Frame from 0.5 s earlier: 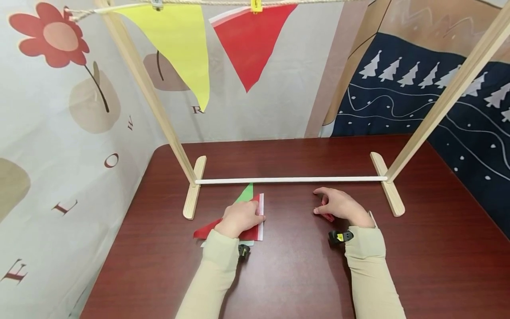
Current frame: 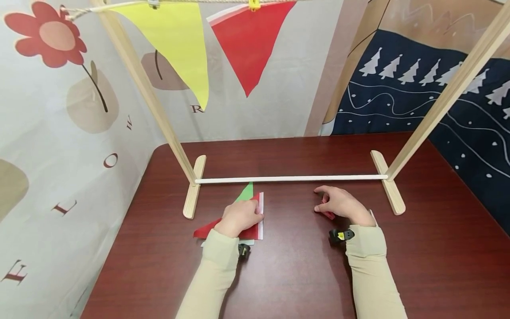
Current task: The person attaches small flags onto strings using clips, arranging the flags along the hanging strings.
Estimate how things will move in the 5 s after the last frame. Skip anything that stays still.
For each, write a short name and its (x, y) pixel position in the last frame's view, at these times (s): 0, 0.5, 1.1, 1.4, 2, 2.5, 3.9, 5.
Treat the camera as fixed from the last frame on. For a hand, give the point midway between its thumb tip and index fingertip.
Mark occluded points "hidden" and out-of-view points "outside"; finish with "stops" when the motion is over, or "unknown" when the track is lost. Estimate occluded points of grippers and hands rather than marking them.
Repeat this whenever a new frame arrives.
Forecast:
red triangular flag: (249, 229) (246, 228) (246, 225) (248, 217) (258, 198) (263, 208) (262, 210) (265, 212)
left hand: (250, 217) (246, 216) (245, 211) (246, 208) (246, 203) (250, 200) (252, 196) (255, 201)

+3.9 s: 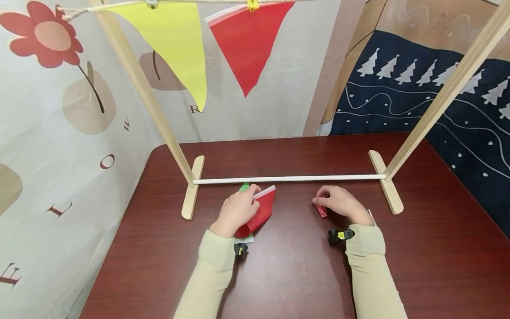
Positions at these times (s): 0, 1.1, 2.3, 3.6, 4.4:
red triangular flag: (261, 211) (264, 212) (266, 207) (264, 198) (269, 192)
red plastic clip: (321, 209) (322, 208) (322, 196) (318, 195) (319, 191)
left hand: (250, 197) (254, 201) (249, 199) (253, 191) (250, 186)
right hand: (309, 202) (311, 202) (315, 192) (317, 190) (315, 187)

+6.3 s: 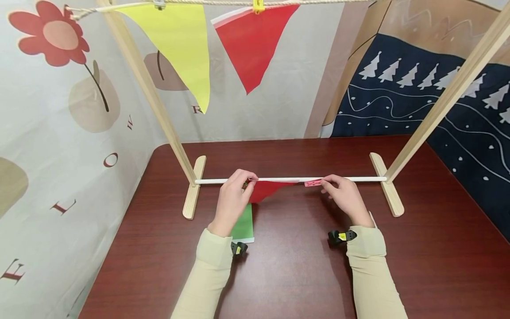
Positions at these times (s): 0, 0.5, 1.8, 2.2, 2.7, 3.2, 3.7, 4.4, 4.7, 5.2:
red triangular flag: (268, 189) (268, 189) (269, 185) (269, 187) (269, 190) (270, 191) (271, 188) (276, 192) (276, 185) (273, 177)
red plastic clip: (314, 183) (315, 181) (323, 167) (324, 163) (324, 165) (325, 164) (327, 160) (327, 158) (328, 153) (333, 137)
left hand: (249, 181) (250, 180) (248, 178) (248, 178) (249, 180) (252, 181) (252, 181) (259, 183) (257, 179) (252, 169)
right hand: (314, 183) (316, 181) (326, 165) (328, 164) (326, 166) (328, 163) (328, 163) (328, 159) (330, 154) (334, 141)

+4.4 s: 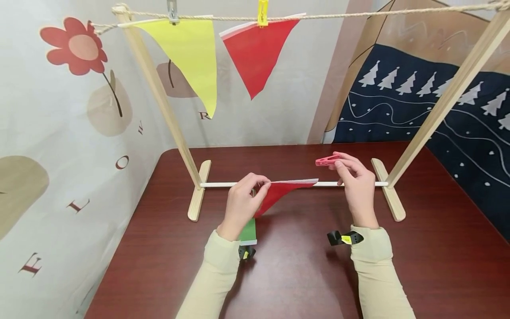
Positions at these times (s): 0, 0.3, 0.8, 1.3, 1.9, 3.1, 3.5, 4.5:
red triangular flag: (278, 192) (278, 186) (275, 178) (277, 170) (280, 159) (293, 135) (297, 125) (310, 95)
red plastic clip: (328, 160) (328, 156) (332, 140) (339, 130) (333, 114) (338, 75) (344, 62) (362, 27)
left hand: (261, 184) (260, 180) (255, 170) (254, 158) (255, 147) (269, 115) (273, 105) (279, 74)
right hand: (328, 161) (330, 157) (333, 144) (341, 133) (338, 115) (344, 74) (350, 61) (372, 23)

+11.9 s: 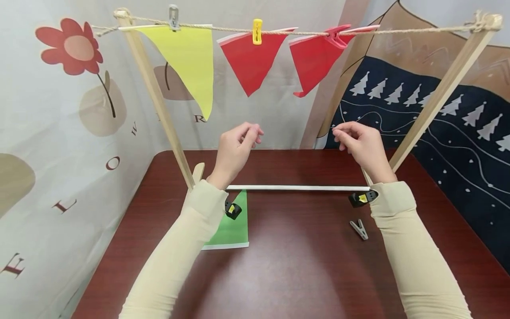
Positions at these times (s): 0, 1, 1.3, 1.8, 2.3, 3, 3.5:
left hand: (253, 132) (228, 158) (223, 168) (227, 181) (226, 187) (223, 198) (231, 210)
right hand: (329, 132) (341, 166) (350, 176) (365, 183) (364, 191) (354, 198) (352, 200)

